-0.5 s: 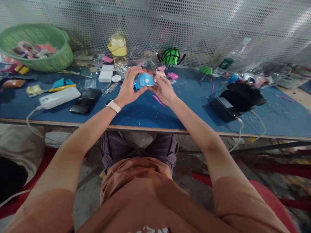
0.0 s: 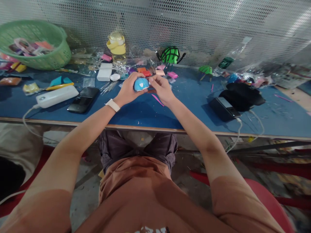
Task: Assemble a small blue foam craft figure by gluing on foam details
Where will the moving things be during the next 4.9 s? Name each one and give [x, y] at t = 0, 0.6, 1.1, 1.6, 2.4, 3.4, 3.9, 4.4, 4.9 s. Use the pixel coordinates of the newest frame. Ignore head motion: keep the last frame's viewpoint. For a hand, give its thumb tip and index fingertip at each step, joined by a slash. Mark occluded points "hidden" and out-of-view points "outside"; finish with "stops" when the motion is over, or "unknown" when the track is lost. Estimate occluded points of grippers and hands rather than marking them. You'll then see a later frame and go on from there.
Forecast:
small white foam detail: [150, 82] [147, 82] [145, 82] [144, 79] [145, 79] [146, 82] hidden hidden hidden
left hand: [149, 92]/[145, 80] [149, 92]/[145, 78] [149, 92]/[144, 78] [148, 89]/[143, 76] [145, 89]/[146, 79] [146, 97]/[146, 77] [145, 84]/[146, 77] [145, 84]/[144, 75] [143, 80]/[139, 74]
right hand: [148, 78]/[149, 83] [144, 80]/[147, 81] [144, 86]/[144, 84] [144, 89]/[141, 81] [145, 88]/[141, 77] [144, 89]/[141, 77] [146, 83]/[144, 75] [141, 88]/[140, 76] [140, 87]/[140, 72]

